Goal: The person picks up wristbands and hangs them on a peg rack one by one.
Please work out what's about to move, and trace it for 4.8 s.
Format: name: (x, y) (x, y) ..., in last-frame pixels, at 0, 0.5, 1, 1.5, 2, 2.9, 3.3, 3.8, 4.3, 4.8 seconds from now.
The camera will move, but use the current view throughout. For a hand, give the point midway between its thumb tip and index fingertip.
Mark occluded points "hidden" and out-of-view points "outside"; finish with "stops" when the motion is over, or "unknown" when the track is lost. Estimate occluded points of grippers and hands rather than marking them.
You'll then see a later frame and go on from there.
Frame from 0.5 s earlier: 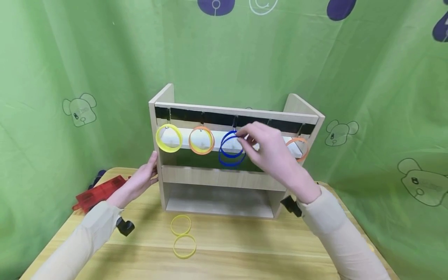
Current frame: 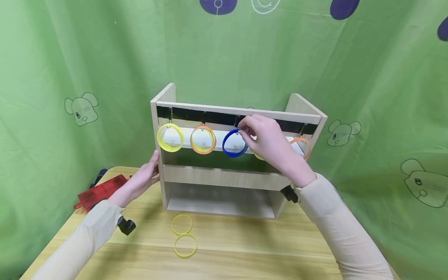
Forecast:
yellow wristband: (186, 246) (186, 246) (186, 246) (186, 246) (186, 246) (236, 198) (266, 156) (267, 147) stops
right hand: (251, 131) (239, 167) (210, 229) (206, 235) (206, 234) (250, 187) (284, 144) (284, 135) (281, 145) (223, 206)

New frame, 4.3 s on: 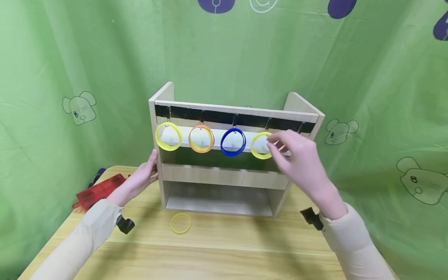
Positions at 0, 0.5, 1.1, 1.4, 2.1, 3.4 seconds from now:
yellow wristband: (181, 223) (181, 223) (181, 223) (181, 223) (197, 224) (297, 148)
right hand: (278, 144) (221, 204) (203, 218) (200, 218) (211, 211) (316, 136)

